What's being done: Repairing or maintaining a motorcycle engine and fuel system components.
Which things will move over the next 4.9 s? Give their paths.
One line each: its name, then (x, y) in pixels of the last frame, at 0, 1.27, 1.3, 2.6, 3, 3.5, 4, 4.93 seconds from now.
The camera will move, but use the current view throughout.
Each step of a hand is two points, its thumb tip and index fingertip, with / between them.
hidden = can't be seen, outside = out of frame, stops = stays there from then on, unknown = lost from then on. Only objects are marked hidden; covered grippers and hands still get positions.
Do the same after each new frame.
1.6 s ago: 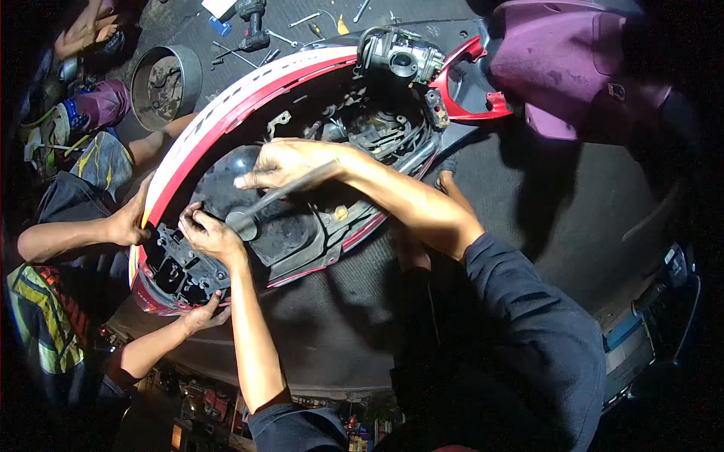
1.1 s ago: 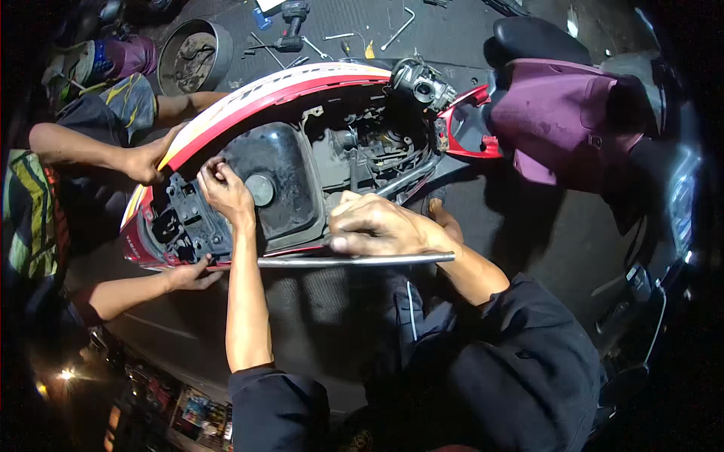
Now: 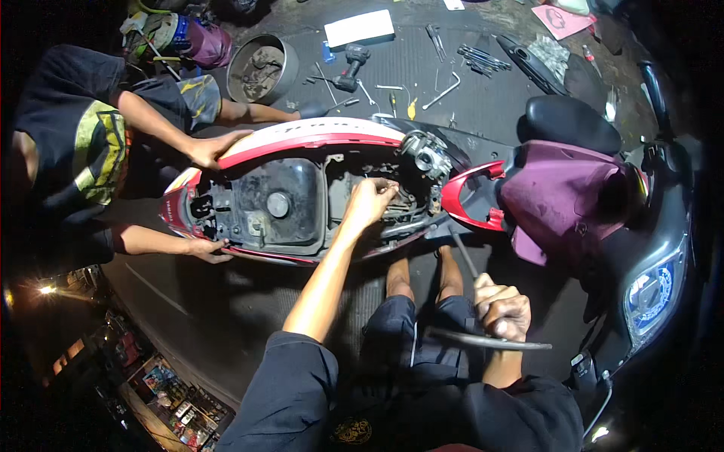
metal T-handle wrench: (489, 322) (506, 289) (505, 288) (504, 290) (506, 273) (502, 261) (489, 215) (473, 191)
left hand: (394, 185)/(391, 183) (380, 171)/(377, 167) (381, 170)/(378, 169) (378, 170)/(368, 172) (381, 176)/(372, 169) (370, 174)/(368, 174) (348, 184)/(369, 182) (302, 246)/(318, 237)
right hand: (492, 333)/(489, 329) (508, 271)/(503, 286) (507, 271)/(503, 286) (503, 273)/(502, 287) (509, 260)/(501, 275) (506, 247)/(498, 261) (482, 167)/(491, 176) (388, 198)/(390, 185)

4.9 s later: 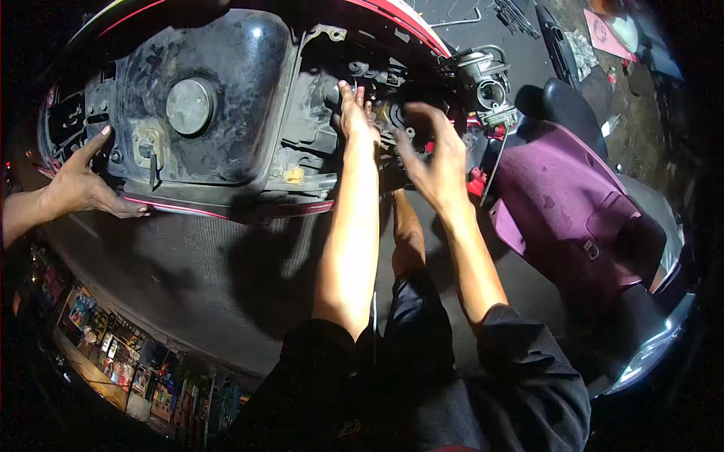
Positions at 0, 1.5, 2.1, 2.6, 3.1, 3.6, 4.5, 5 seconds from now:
grey metal valve with fittings: (382, 78) (401, 82) (399, 97) (407, 107) (426, 83) (451, 83) (442, 68) (442, 68)
left hand: (245, 166)/(275, 156) (438, 80)/(431, 54) (384, 103)/(378, 102) (369, 99)/(374, 95) (353, 93)/(349, 85) (393, 88)/(396, 93) (406, 105)/(405, 86) (401, 143)/(389, 136)
right hand: (421, 128)/(432, 109) (416, 101)/(427, 72) (411, 123)/(424, 86) (403, 125)/(430, 93) (420, 96)/(436, 77) (450, 91)/(463, 79) (443, 173)/(435, 170) (440, 193)/(435, 191)

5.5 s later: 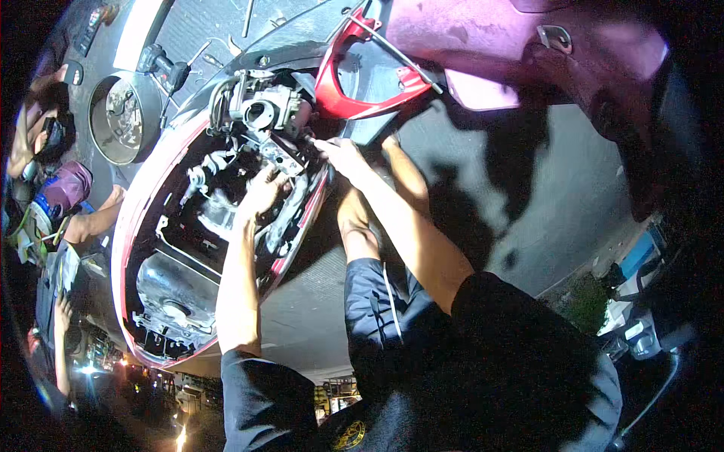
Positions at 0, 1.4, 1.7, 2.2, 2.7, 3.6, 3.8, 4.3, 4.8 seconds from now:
curved grey rubber hose: hidden (189, 271) (351, 81) (243, 84) (260, 113) (220, 128) (229, 128) (221, 167) (221, 167)
left hand: (286, 172)/(288, 170) (189, 273)/(208, 257) (246, 180)/(256, 153) (254, 208)/(249, 196) (235, 167)/(238, 162) (210, 168)/(224, 169) (223, 169)/(232, 170) (260, 247)/(249, 232) (279, 255)/(275, 247)
right hand: (316, 144)/(319, 150) (366, 136)/(370, 132) (300, 215)/(299, 189) (190, 49)/(203, 51) (241, 65)/(259, 62) (364, 122)/(366, 114) (357, 155)/(360, 148) (404, 172)/(404, 171) (371, 156)/(374, 146)

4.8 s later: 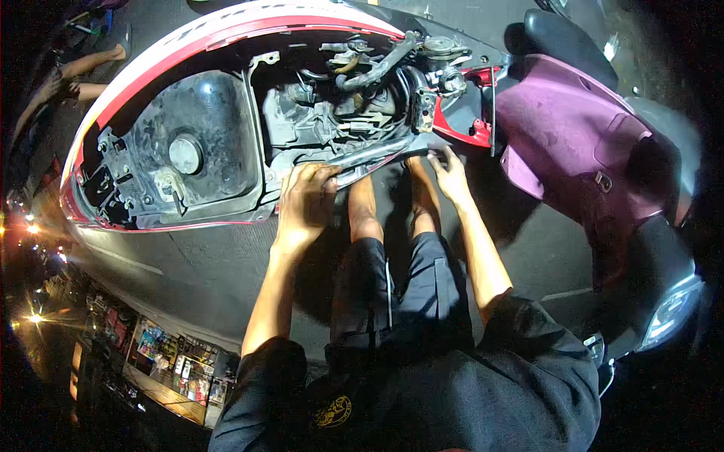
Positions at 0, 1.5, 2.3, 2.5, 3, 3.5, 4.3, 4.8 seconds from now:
left hand: (332, 180)/(334, 171) (325, 142)/(326, 148) (368, 149)/(364, 140) (369, 146)/(363, 139) (354, 134)/(351, 134) (376, 196)/(366, 152) (397, 188)/(377, 155) (237, 242)/(233, 234)
right hand: (430, 156)/(433, 150) (367, 147)/(358, 138) (378, 146)/(383, 137) (381, 146)/(388, 138) (408, 107)/(386, 86) (384, 111)/(383, 96) (338, 134)/(343, 132) (335, 138)/(340, 138)

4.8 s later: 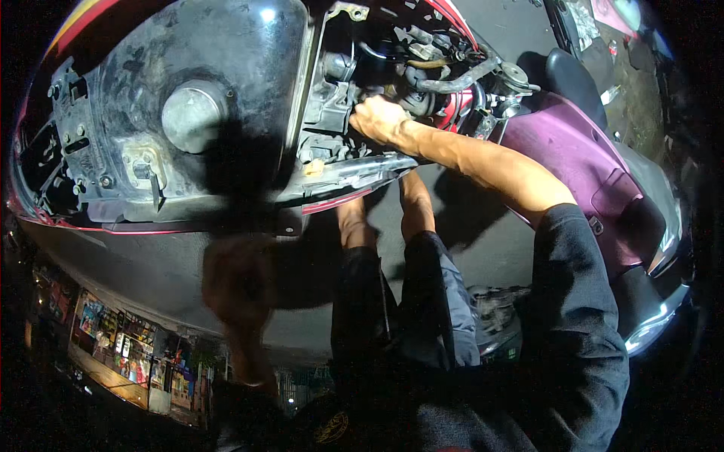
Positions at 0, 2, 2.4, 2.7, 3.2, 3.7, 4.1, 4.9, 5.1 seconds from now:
left hand: (262, 251)/(261, 240) (166, 135)/(162, 122) (163, 136)/(157, 120) (162, 136)/(157, 119) (161, 136)/(153, 119) (289, 146)/(296, 132) (364, 214)/(352, 194) (346, 189)/(344, 165) (347, 197)/(346, 175)
right hand: (361, 128)/(365, 128) (362, 126)/(368, 122) (363, 132)/(370, 128) (362, 132)/(366, 128) (374, 94)/(381, 73) (358, 150)/(345, 153) (392, 170)/(394, 154) (366, 189)/(363, 178) (363, 184)/(360, 171)

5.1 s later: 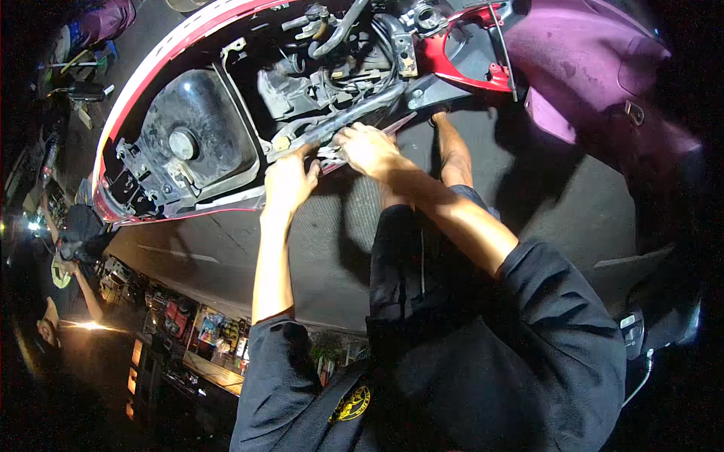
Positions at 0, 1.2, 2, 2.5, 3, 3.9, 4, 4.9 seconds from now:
left hand: (318, 163)/(315, 147) (312, 153)/(316, 150) (321, 162)/(313, 156) (320, 163)/(319, 152) (324, 166)/(317, 156) (323, 162)/(316, 155) (324, 163)/(315, 155) (314, 163)/(309, 160)
right hand: (342, 149)/(339, 140) (338, 154)/(334, 146) (336, 154)/(330, 147) (336, 154)/(331, 147) (332, 147)/(330, 148) (345, 158)/(332, 151) (348, 158)/(334, 150) (356, 158)/(336, 154)

